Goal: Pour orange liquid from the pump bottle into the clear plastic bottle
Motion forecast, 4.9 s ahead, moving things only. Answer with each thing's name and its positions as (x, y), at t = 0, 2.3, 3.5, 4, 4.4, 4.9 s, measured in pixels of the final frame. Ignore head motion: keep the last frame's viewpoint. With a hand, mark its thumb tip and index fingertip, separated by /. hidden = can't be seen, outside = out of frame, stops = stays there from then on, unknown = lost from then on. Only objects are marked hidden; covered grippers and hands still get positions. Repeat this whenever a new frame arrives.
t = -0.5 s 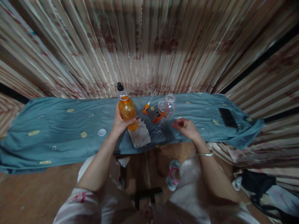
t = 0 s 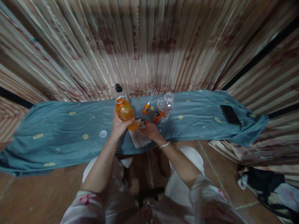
large clear plastic bottle with orange handle: (164, 110) (162, 120) (84, 128) (92, 112) (101, 112) (102, 116)
right hand: (139, 129)/(143, 124) (155, 128)/(159, 121) (122, 125)/(113, 124) (123, 141)/(123, 140) (146, 129)/(146, 127) (148, 129)/(149, 123)

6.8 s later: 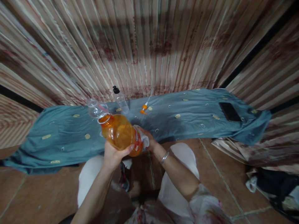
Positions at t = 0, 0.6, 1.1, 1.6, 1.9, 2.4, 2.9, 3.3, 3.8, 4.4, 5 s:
orange translucent bottle: (121, 134) (127, 116) (129, 117) (129, 116) (131, 119) (131, 117) (129, 116) (130, 116) (131, 116) (123, 116) (113, 116)
white paper tissue: (144, 140) (135, 118) (125, 101) (129, 108) (126, 113) (131, 122) (124, 119) (129, 124) (137, 126) (140, 126) (132, 143)
left hand: (134, 143)/(126, 131) (137, 124)/(128, 114) (142, 123)/(131, 111) unknown
right hand: (138, 125)/(133, 132) (136, 111)/(132, 114) (130, 103)/(127, 103) (129, 119)/(135, 103) (131, 122)/(135, 105) (135, 127)/(145, 114) (133, 123)/(140, 109) (131, 130)/(143, 117) (145, 120)/(143, 115) (141, 118)/(138, 117) (130, 132)/(130, 130)

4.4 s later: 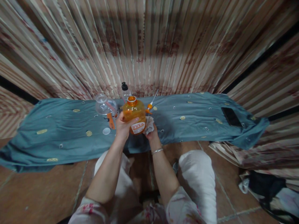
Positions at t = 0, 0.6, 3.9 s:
orange translucent bottle: (134, 114) (126, 114) (142, 119)
white paper tissue: (149, 126) (139, 142) (143, 137)
orange pump head with tube: (149, 106) (149, 106) (149, 96)
left hand: (139, 119)/(131, 112) (129, 116)/(122, 110) (149, 126)/(139, 111)
right hand: (146, 117)/(142, 116) (134, 131)/(134, 129) (140, 106)/(141, 103)

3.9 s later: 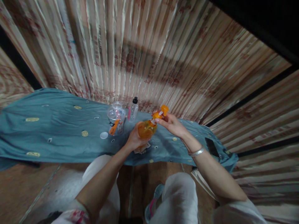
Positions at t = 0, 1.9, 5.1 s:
left hand: (150, 139)/(144, 124) (150, 139)/(143, 120) (151, 139)/(141, 118)

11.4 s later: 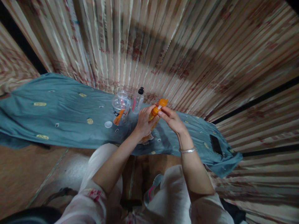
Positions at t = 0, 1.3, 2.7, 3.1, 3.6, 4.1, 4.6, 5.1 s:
left hand: (159, 115)/(157, 107) (158, 115)/(156, 109) (158, 116)/(156, 110) (157, 117)/(155, 109) (158, 119)/(154, 107) (156, 116)/(155, 110) (157, 118)/(155, 109) (157, 121)/(153, 109)
right hand: (158, 113)/(153, 108) (154, 113)/(150, 108) (155, 112)/(156, 110) (153, 111)/(159, 112) (154, 112)/(152, 108) (151, 112)/(156, 110) (152, 111)/(154, 109) (149, 113)/(154, 108)

